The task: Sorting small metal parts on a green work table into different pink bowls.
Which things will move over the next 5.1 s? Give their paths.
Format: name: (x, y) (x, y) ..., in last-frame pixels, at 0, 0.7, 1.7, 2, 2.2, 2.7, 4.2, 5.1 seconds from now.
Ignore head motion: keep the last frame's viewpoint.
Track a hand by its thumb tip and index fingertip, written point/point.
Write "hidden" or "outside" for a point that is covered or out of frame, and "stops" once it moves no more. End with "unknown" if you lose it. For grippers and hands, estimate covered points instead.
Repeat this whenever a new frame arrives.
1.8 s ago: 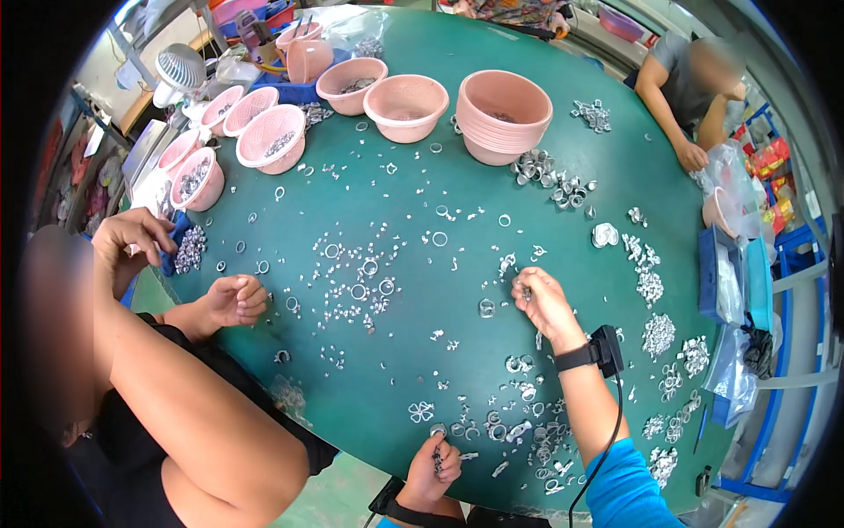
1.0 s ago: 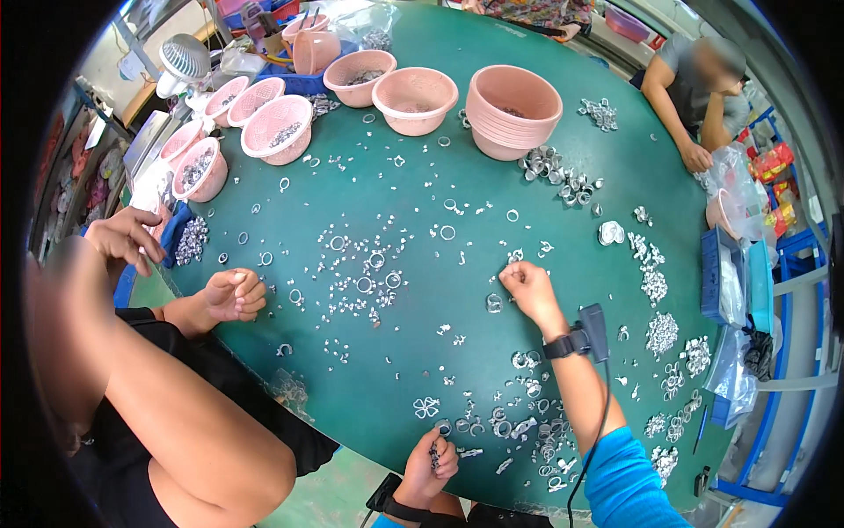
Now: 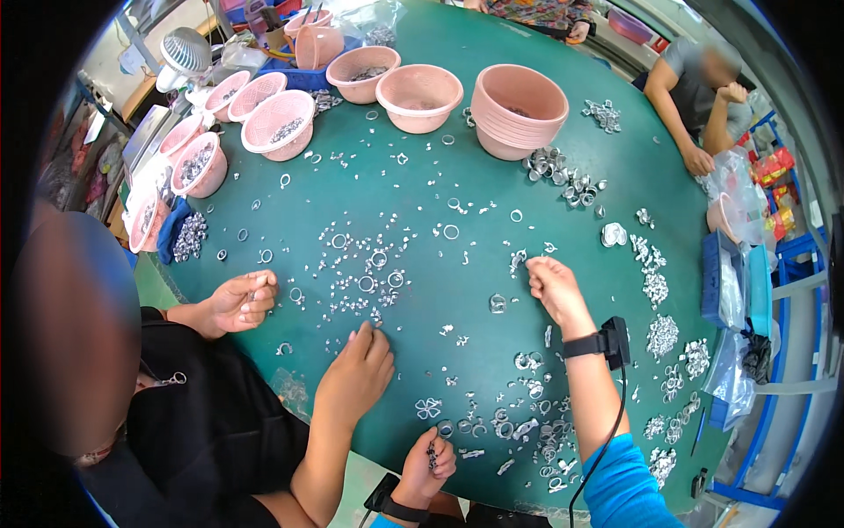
right hand: (531, 262)/(528, 266) (510, 267)/(518, 273) (541, 235)/(539, 239) (531, 230)/(532, 236) (482, 241)/(491, 243) (487, 235)/(486, 236) (529, 228)/(530, 232) (522, 220)/(521, 223)

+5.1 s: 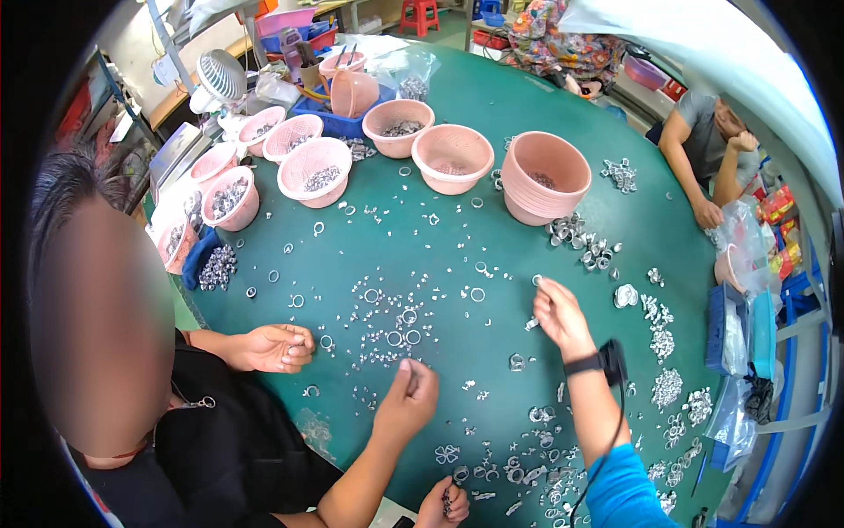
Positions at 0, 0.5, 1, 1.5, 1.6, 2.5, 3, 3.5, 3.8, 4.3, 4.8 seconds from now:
handful of tiny silver metal parts: (447, 503) (539, 506) (585, 518) (591, 514) (593, 515) (597, 470) (598, 447) (619, 399) (629, 371) (641, 327) (641, 327)
left hand: (449, 477)/(448, 500) (519, 469)/(531, 483) (550, 471)/(567, 477) (568, 472)/(565, 501) (565, 469)/(561, 494) (553, 499)/(546, 505) (550, 503)/(538, 509) (416, 222)/(425, 212) (495, 161)/(514, 151) (542, 426)/(526, 399) (497, 492)/(486, 500)
right hand: (543, 286)/(542, 288) (557, 486)/(548, 489) (573, 515)/(586, 489) (593, 489)/(580, 471) (589, 488)/(575, 471) (532, 478)/(517, 476) (591, 421)/(588, 429) (634, 308)/(628, 315) (619, 316)/(621, 319) (639, 337)/(637, 332) (637, 334)/(641, 328)

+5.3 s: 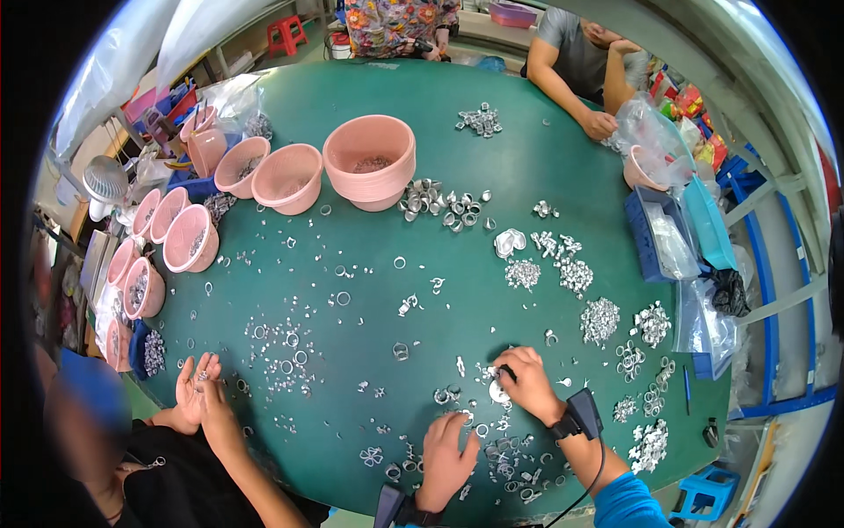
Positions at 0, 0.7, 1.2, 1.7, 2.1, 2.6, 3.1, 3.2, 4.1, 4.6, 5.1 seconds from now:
left hand: (473, 435)/(466, 418) (477, 375)/(474, 367) (473, 382)/(470, 376) (464, 379)/(461, 375) (474, 381)/(470, 377) (457, 377)/(457, 376) (465, 387)/(457, 384) (469, 386)/(462, 382) (469, 414)/(467, 416) (490, 455)/(505, 448) (492, 485)/(516, 487)
right hand: (501, 375)/(497, 362) (499, 381)/(497, 368) (496, 378)/(494, 373) (492, 376)/(494, 370) (502, 379)/(503, 376) (498, 368)/(501, 372) (488, 373)/(488, 364) (481, 368)/(484, 360) (468, 358)/(472, 361) (492, 485)/(484, 480) (517, 526)/(511, 513)

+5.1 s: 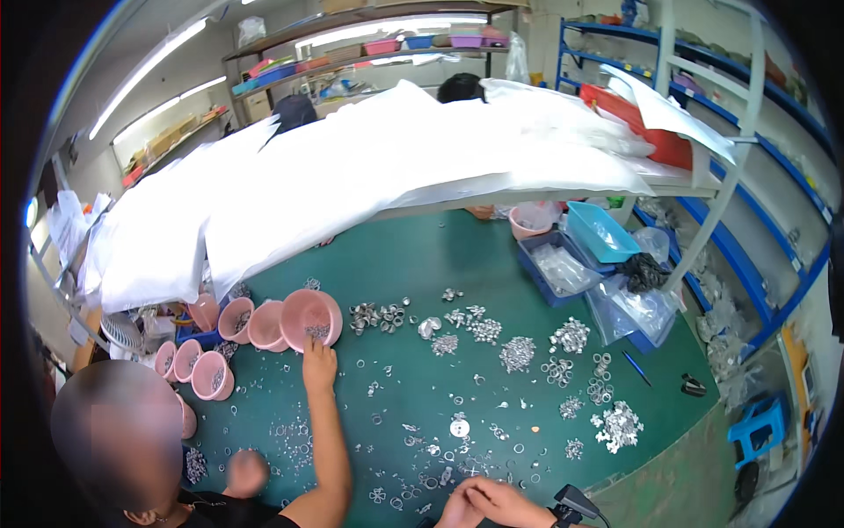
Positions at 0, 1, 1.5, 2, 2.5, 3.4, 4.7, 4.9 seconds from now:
wide shiny silver ring: hidden hidden hidden hidden (470, 470) (490, 447) hidden hidden
left hand: (463, 486)/(482, 483) (523, 492)/(525, 504) (488, 496)/(492, 509) (483, 499)/(490, 510) (435, 509)/(437, 519) (441, 512)/(442, 522) stops
right hand: (471, 497)/(465, 489) (583, 476)/(576, 468) (607, 440)/(601, 440) (567, 476)/(564, 475) (473, 475)/(468, 466) (488, 448)/(489, 442) (406, 500)/(400, 496) (407, 495)/(402, 489)

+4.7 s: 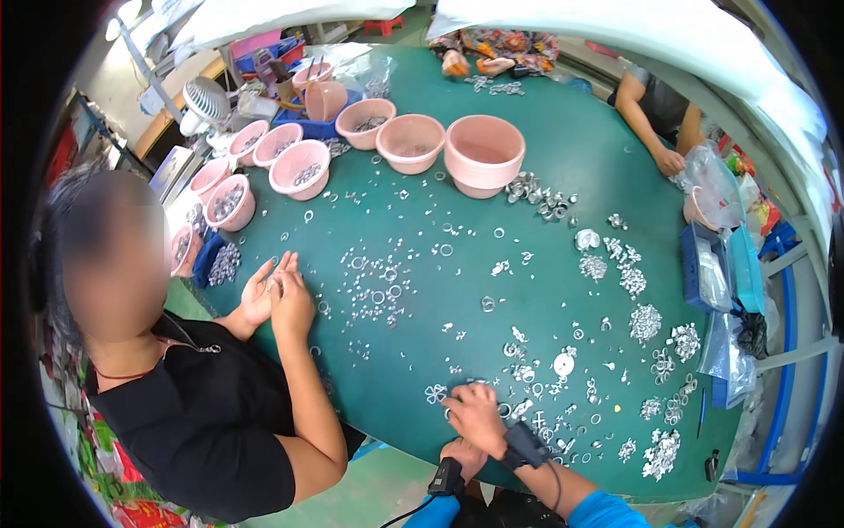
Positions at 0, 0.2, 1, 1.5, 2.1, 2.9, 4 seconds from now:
right hand: (454, 412)/(451, 405) (460, 408)/(458, 398) (548, 237)/(546, 235) (579, 252)/(575, 255) (553, 433)/(554, 427) (529, 421)/(527, 414) (499, 419)/(497, 407)

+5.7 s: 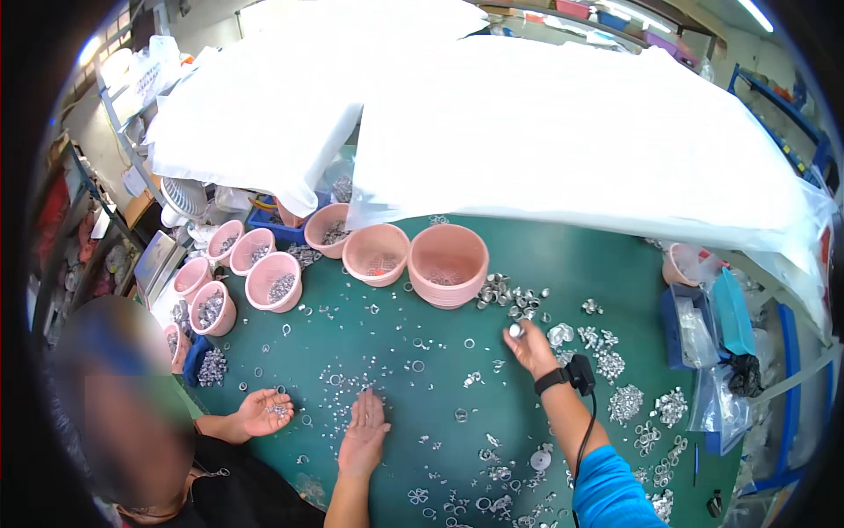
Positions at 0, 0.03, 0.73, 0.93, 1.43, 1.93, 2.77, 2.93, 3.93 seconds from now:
left hand: (386, 426)/(376, 399) (385, 425)/(375, 398) outside outside (463, 524)/outside (459, 527)/outside outside outside (439, 522)/outside
right hand: (520, 327)/(513, 328) (520, 316)/(512, 317) (602, 499)/(600, 495) (559, 511)/(563, 503) (607, 489)/(603, 494) (593, 491)/(591, 486) (524, 436)/(515, 435) (563, 482)/(564, 475) (560, 470)/(558, 464)

